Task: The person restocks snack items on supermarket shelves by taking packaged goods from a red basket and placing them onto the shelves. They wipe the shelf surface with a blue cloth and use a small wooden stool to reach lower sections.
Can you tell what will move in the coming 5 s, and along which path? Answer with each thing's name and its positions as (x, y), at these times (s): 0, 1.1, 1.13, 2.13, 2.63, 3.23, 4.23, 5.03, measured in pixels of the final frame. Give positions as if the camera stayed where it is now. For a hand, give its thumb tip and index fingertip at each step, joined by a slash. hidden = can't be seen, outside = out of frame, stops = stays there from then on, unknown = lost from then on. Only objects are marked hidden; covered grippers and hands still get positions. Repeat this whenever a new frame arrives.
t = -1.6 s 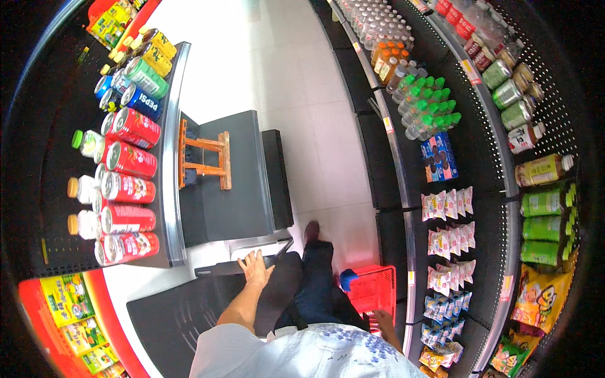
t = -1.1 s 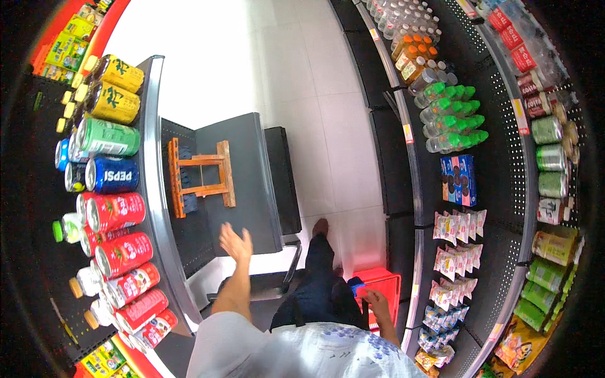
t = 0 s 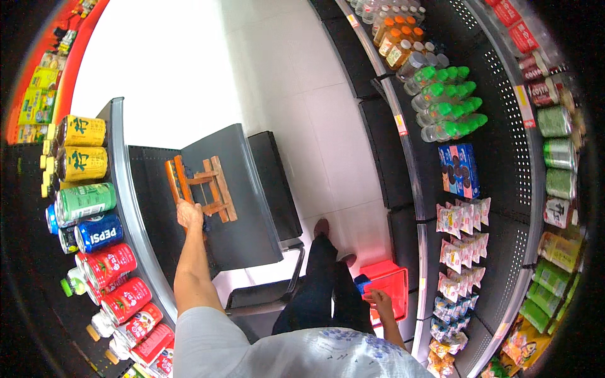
small wooden folding stool: (199, 189) (393, 258) (393, 260) (408, 277) (406, 271) (374, 234) (340, 222) (328, 215)
left hand: (196, 205)/(184, 203) (364, 265)/(377, 261) (368, 268)/(381, 265) (400, 275)/(414, 265) (398, 255)/(401, 244) (374, 232)/(378, 222) (345, 214)/(345, 208) (328, 207)/(329, 203)
right hand: (373, 291)/(370, 291) (402, 262)/(421, 246) (400, 264)/(419, 249) (401, 277)/(404, 273) (410, 287)/(419, 292) (307, 290)/(298, 298) (300, 292)/(291, 300) (299, 294)/(291, 301)

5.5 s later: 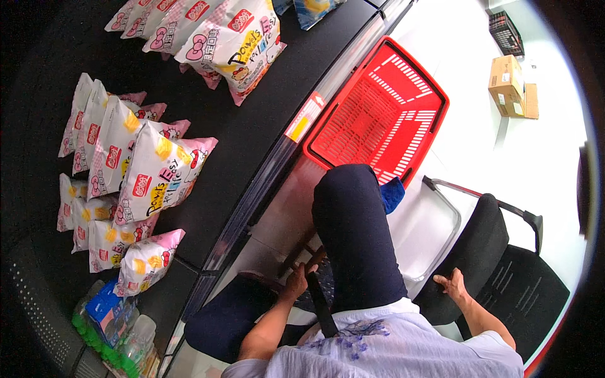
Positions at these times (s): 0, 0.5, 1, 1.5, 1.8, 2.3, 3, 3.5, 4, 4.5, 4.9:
red plastic shopping basket: (378, 118) (378, 118) (378, 118) (378, 118) (378, 118) (378, 118) (387, 132) (384, 131) (385, 139) (377, 204) (377, 204)
right hand: (435, 278)/(446, 275) (437, 275)/(449, 271) (440, 269)/(454, 264) (440, 266)/(455, 261) (442, 258)/(454, 257) (442, 261)/(454, 264) (349, 189)/(355, 164) (340, 175)/(338, 167) (332, 184)/(330, 173) (336, 146)/(331, 133) (159, 329)/(138, 337)

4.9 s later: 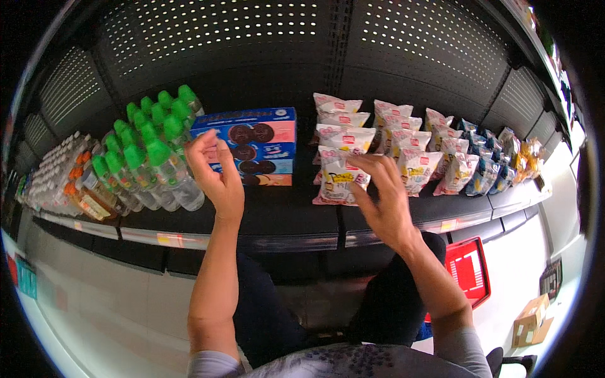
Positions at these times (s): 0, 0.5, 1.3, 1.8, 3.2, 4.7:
blue and pink Oreo box: (246, 128) (241, 130) (381, 183) (471, 274) hidden hidden
blue and pink Oreo box: (250, 151) (250, 151) (250, 151) (250, 151) (248, 144) (473, 244)
left hand: (227, 145)/(218, 135) (221, 154)/(194, 138) (288, 168)/(283, 150) outside (246, 153)/(242, 127) (348, 193)/(350, 158)
right hand: (357, 185)/(355, 160) (275, 139)/(275, 100) (399, 215)/(415, 184) (469, 282)/(473, 284) (428, 284)/(427, 283) (475, 268)/(480, 256)

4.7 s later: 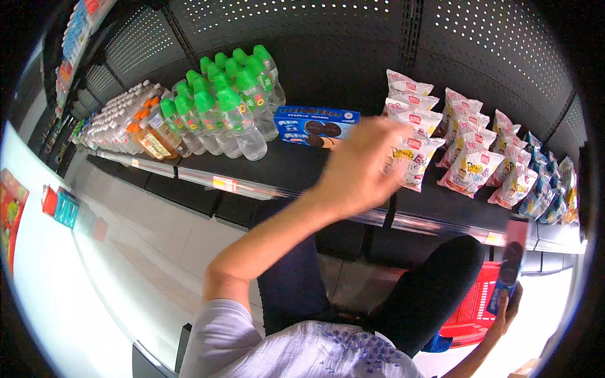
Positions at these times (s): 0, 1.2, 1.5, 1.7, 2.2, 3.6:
blue and pink Oreo box: (510, 266) (461, 293) (453, 297) (446, 298) (432, 295) (438, 316)
blue and light-blue Oreo box: (317, 123) (326, 117) (298, 117) (318, 131) (403, 202) (460, 290)
left hand: (404, 166)/(410, 130) (297, 133)/(298, 106) (283, 141)/(273, 108) (301, 156)/(289, 119) (381, 222)/(387, 183) (299, 144)/(307, 122)
right hand: (504, 292)/(512, 282) (437, 315)/(444, 319) (442, 311)/(448, 316) (437, 310)/(445, 313) (426, 306)/(440, 308) (450, 304)/(460, 307)

